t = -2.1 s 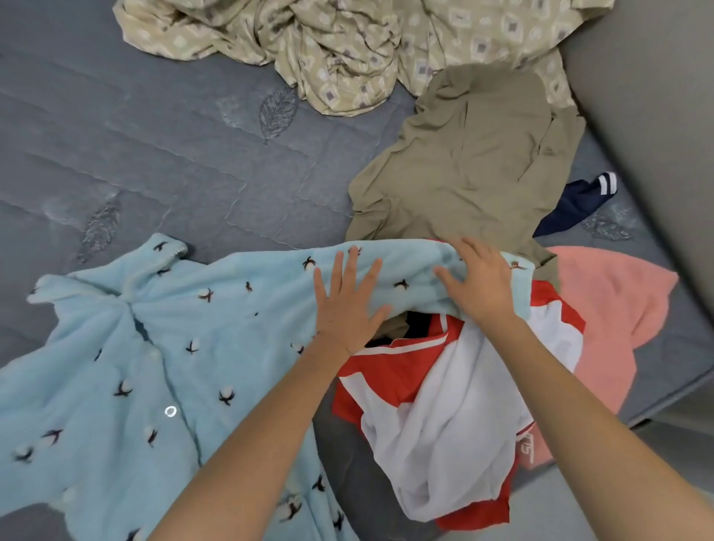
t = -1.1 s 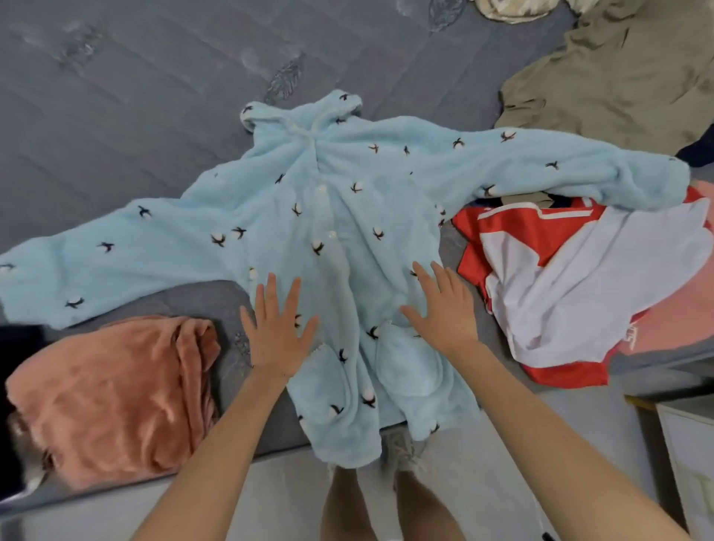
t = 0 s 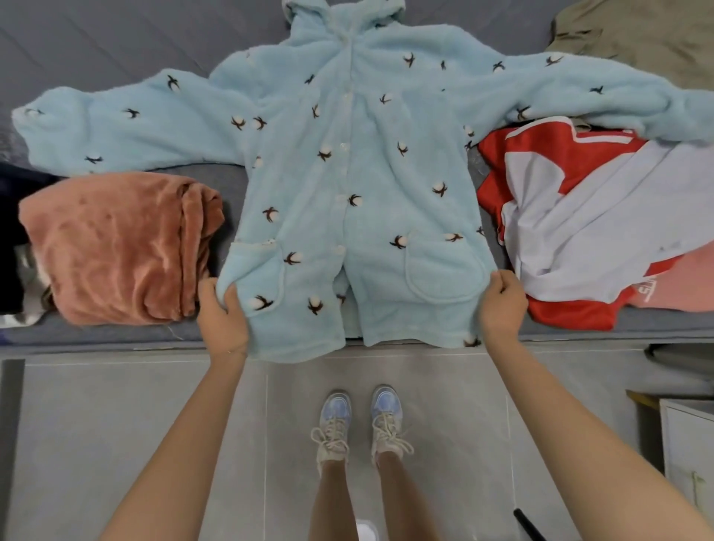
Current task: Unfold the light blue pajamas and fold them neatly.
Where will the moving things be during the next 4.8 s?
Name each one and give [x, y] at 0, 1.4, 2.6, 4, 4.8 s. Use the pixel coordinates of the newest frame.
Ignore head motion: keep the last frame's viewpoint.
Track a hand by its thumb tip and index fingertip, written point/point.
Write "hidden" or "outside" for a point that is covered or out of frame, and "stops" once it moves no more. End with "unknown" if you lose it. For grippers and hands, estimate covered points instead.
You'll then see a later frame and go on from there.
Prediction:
light blue fleece pajama top: [348, 162] [340, 178] [294, 124] [293, 108] [351, 180]
left hand: [229, 285]/[230, 286] [244, 323]/[227, 322] [98, 129]/[70, 111] [127, 51]/[128, 55] [346, 103]/[342, 78]
right hand: [498, 282]/[486, 289] [368, 306]/[392, 275] [186, 140]/[199, 96] [103, 107]/[140, 69] [398, 60]/[403, 67]

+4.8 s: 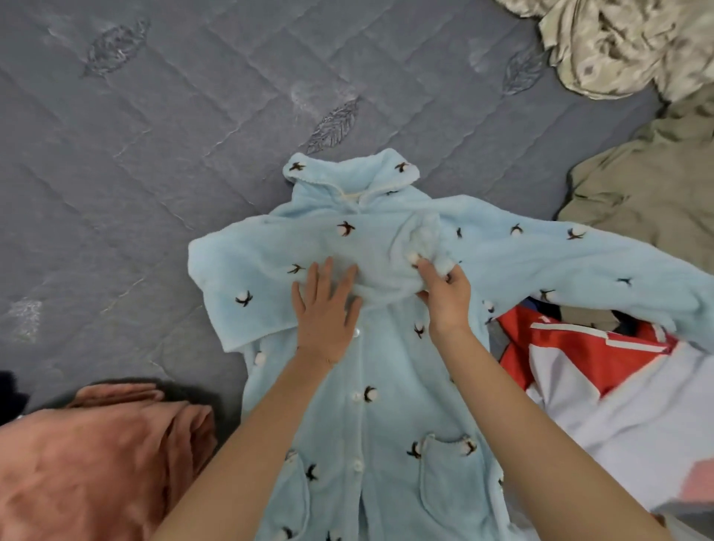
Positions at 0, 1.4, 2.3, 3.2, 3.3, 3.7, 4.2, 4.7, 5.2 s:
light blue fleece pajama top: [359, 357] [378, 335] [362, 345] [363, 367] [360, 363] [355, 367] [357, 360] stops
left hand: [357, 297]/[352, 264] [589, 274]/[598, 238] [591, 278]/[599, 242] [381, 257]/[366, 253] [354, 269]/[338, 266] [253, 265]/[248, 274] [241, 295]/[206, 266] [320, 421]/[308, 375] [332, 517]/[315, 474]
right hand: [418, 260]/[422, 264] [680, 291]/[704, 265] outside [395, 265]/[401, 234] [369, 279]/[381, 236] [356, 286]/[365, 246] [365, 312]/[390, 265] [393, 414]/[412, 363] [442, 517]/[462, 462]

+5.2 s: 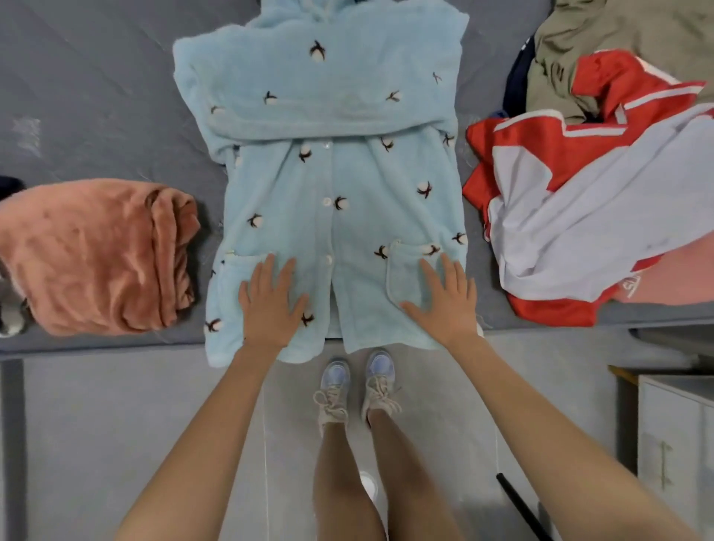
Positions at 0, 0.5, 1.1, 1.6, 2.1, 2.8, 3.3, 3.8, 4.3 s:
light blue fleece pajama top: [329, 173] [328, 172] [325, 171] [320, 134] [295, 69] [317, 19] [324, 46] [320, 45] [319, 58]
left hand: [304, 294]/[289, 260] [242, 315]/[221, 292] [262, 317]/[249, 298] [283, 187]/[255, 171] [237, 39]/[233, 32] outside [277, 8]/outside [243, 6]/outside [346, 97]/[338, 60]
right hand: [403, 301]/[424, 261] [414, 305]/[466, 283] [405, 304]/[412, 293] [380, 179]/[379, 182] [384, 13]/[388, 27] outside [389, 10]/outside [417, 19]/[461, 6] [420, 41]/[438, 62]

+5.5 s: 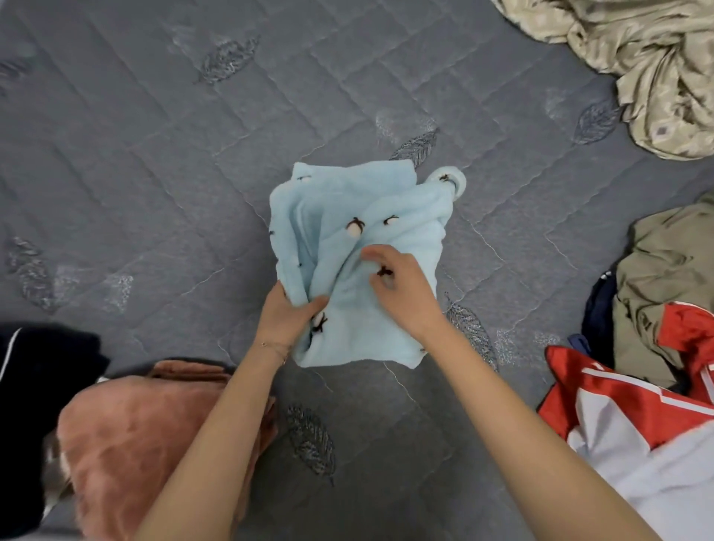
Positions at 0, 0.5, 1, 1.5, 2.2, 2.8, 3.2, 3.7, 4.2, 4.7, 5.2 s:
light blue fleece pajama top: [359, 265] [348, 264] [353, 267] [355, 273] [390, 304] [380, 310] [382, 308] [381, 323] [308, 344] [193, 388] [221, 386]
left hand: [328, 297]/[315, 273] [294, 274]/[242, 242] [339, 291]/[318, 250] [313, 272]/[271, 250] [368, 276]/[355, 245] [341, 311]/[270, 277] [342, 329]/[326, 316] [330, 342]/[329, 333] [119, 460]/[157, 410] outside [28, 446]/[48, 431]
right hand: [375, 277]/[363, 252] [351, 280]/[366, 239] [361, 229]/[376, 190] [379, 211]/[430, 186] [455, 283]/[483, 284] [452, 320]/[528, 292] [432, 309]/[479, 274] [453, 334]/[438, 318] [352, 432]/[351, 376] outside/[138, 498] [175, 475]/[192, 461]

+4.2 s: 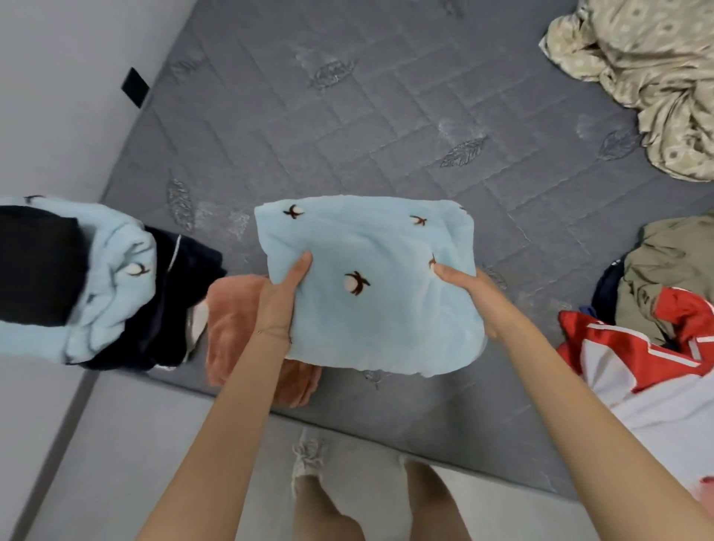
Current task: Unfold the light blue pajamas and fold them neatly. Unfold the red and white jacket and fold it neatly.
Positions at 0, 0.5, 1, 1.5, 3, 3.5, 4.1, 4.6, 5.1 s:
light blue fleece pajama top: [370, 282] [262, 309] [275, 321] [269, 323] [262, 316] stops
red and white jacket: [653, 390] [653, 390] [653, 390] [653, 390] [653, 390] [653, 390] [653, 390] [647, 407] [690, 414]
left hand: [313, 256]/[311, 257] [163, 272]/[177, 272] [201, 295]/[201, 298] [199, 324]/[167, 313] outside outside outside outside outside
right hand: [433, 271]/[426, 259] [284, 315]/[301, 299] [293, 325]/[303, 320] [294, 341]/[346, 319] outside outside outside outside outside

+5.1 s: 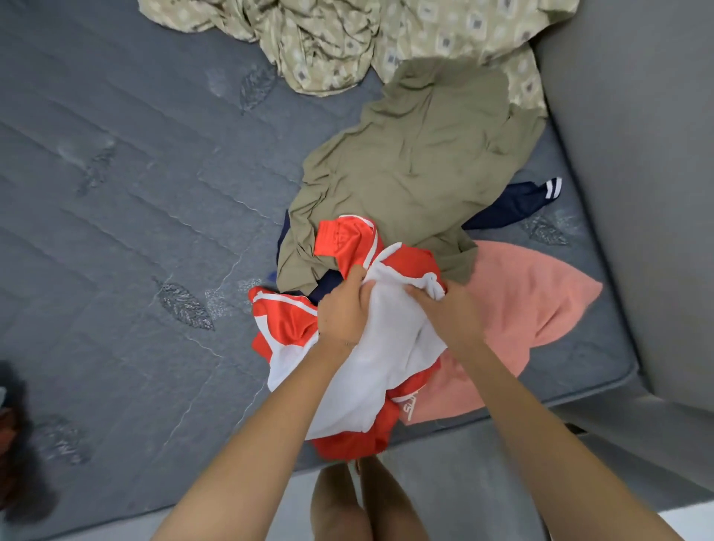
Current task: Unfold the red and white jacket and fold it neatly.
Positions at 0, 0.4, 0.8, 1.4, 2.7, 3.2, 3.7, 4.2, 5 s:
red and white jacket: [368, 340] [312, 339] [3, 422] outside outside outside [30, 367] [90, 359] [142, 346]
left hand: [367, 279]/[361, 284] [229, 269]/[225, 291] outside unknown
right hand: [409, 286]/[425, 302] [276, 260]/[305, 265] outside unknown

